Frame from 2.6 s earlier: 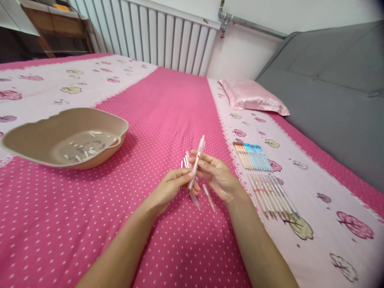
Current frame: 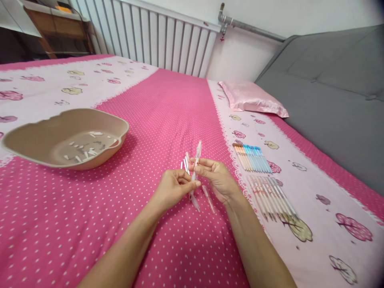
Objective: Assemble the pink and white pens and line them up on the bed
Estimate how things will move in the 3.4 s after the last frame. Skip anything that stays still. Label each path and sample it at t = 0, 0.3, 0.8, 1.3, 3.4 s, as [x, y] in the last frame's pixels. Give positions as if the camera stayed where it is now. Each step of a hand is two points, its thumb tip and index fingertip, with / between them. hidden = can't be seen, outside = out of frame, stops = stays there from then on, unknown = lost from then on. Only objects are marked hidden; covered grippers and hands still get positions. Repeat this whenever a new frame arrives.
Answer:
pink and white pen: [196, 162] [194, 162] [191, 159] [205, 151] [296, 198]
left hand: [205, 186]/[193, 189] [202, 185]/[186, 183] [190, 178]/[182, 179] [187, 160]/[180, 160] [122, 282]/[121, 237]
right hand: [192, 167]/[191, 160] [191, 166]/[188, 158] [184, 174]/[189, 173] [200, 157]/[203, 158] [309, 199]/[307, 197]

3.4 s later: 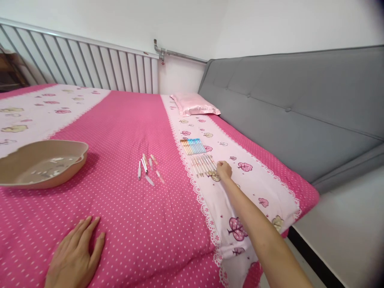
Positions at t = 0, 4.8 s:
right hand: [218, 163]/[219, 162] [173, 203]/[179, 194]

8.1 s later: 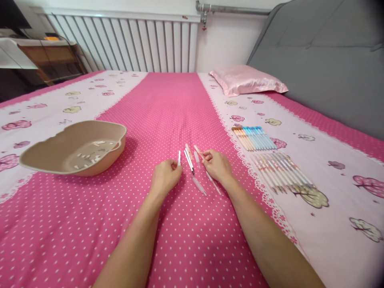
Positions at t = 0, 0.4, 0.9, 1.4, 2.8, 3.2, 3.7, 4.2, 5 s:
pen grip with white refill: [179, 160] [179, 159] [181, 160] [178, 163] [178, 164] [177, 162] [180, 157] [185, 155] [198, 157]
pink pen barrel: [199, 152] [203, 156] [207, 159] [206, 159] [206, 159] [206, 159] [206, 159] [207, 159] [219, 132]
left hand: [178, 169]/[180, 172] [180, 166]/[180, 169] [182, 168]/[180, 168] [182, 167]/[177, 166] [182, 170]/[175, 171] [178, 170]/[176, 173] [180, 166]/[180, 170] [187, 164]/[186, 167] [195, 169]/[198, 167]
right hand: [205, 160]/[203, 155] [210, 163]/[207, 158] [215, 166]/[211, 164] [224, 164]/[216, 165] [198, 164]/[197, 166] [190, 170]/[195, 169] [214, 154]/[210, 155] [209, 166]/[210, 164] [214, 136]/[213, 134]

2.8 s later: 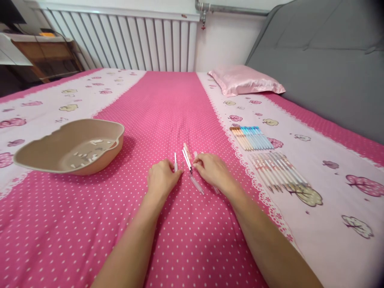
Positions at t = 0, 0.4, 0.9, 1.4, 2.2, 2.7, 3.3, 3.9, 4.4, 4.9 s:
pen grip with white refill: [176, 163] [175, 161] [178, 156] [183, 155] [196, 156] [198, 158] [197, 159] stops
pink pen barrel: [204, 158] [204, 158] [204, 158] [205, 158] [217, 131] [210, 133] [203, 137] stops
white pen refill: [187, 160] [186, 160] [181, 155] stops
left hand: [180, 170]/[173, 171] [176, 169]/[174, 173] [178, 166]/[178, 169] [185, 163]/[184, 166] [193, 168]/[196, 166] [195, 169]/[197, 167] [199, 167]/[201, 166] stops
right hand: [196, 163]/[195, 165] [188, 169]/[193, 168] [212, 154]/[208, 154] [206, 165]/[208, 164] [211, 135]/[211, 134] [206, 139]/[207, 136] [199, 144]/[199, 141] [199, 144]/[198, 140] [198, 145]/[197, 140] [198, 147]/[195, 141]

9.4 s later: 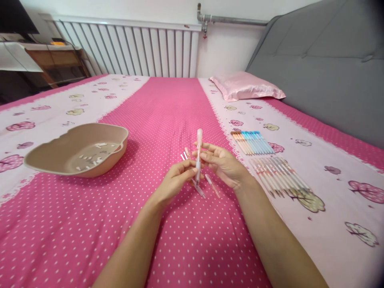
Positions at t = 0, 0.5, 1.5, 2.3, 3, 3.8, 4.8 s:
pen grip with white refill: [198, 166] [199, 166] [199, 167] [198, 166] [198, 166] [197, 170] [188, 163]
pink pen barrel: [199, 141] [201, 141] [200, 142] [201, 141] [201, 143] [196, 144] [184, 141]
left hand: [200, 170]/[203, 171] [202, 171]/[204, 170] [201, 171]/[203, 170] [202, 172]/[202, 170] [204, 173]/[199, 171] [202, 170]/[200, 176] [198, 164]/[189, 165]
right hand: [199, 154]/[197, 145] [199, 153]/[196, 147] [198, 154]/[194, 146] [198, 158]/[196, 148] [196, 159]/[194, 149] [196, 160]/[194, 151] [192, 163]/[190, 154]

